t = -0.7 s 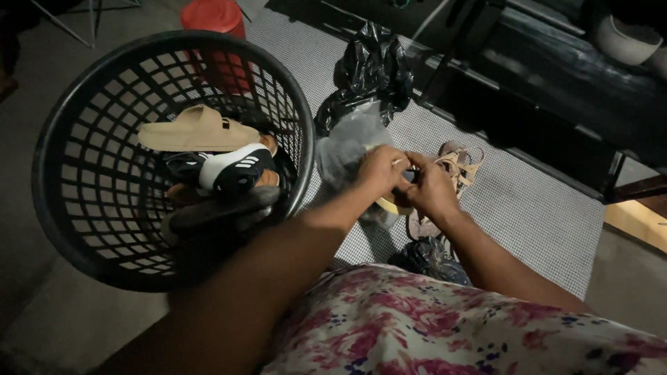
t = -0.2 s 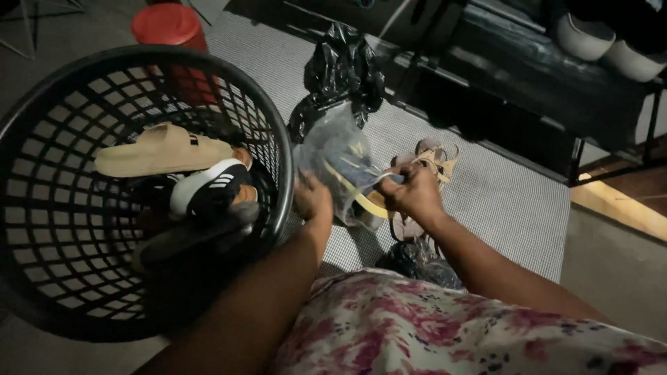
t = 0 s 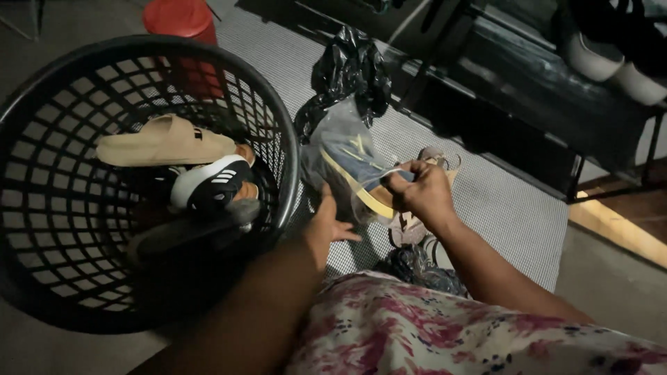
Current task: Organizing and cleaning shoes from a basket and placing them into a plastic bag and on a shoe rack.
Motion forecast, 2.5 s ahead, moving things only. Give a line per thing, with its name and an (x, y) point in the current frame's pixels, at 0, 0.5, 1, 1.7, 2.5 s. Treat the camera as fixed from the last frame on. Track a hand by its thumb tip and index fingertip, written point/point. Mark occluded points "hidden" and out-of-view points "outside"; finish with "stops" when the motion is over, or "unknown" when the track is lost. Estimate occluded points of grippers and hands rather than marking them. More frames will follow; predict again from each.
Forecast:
clear plastic bag with blue shoes: (349, 165) (347, 124) (327, 144) (239, 145) (150, 185)
left hand: (323, 182)/(336, 205) (319, 147)/(340, 150) (276, 159)/(313, 165) (181, 170)/(214, 158) (103, 216)/(154, 187)
right hand: (389, 175)/(394, 177) (403, 143)/(408, 153) (380, 145)/(395, 152) (316, 158)/(333, 160) (223, 179)/(236, 149)

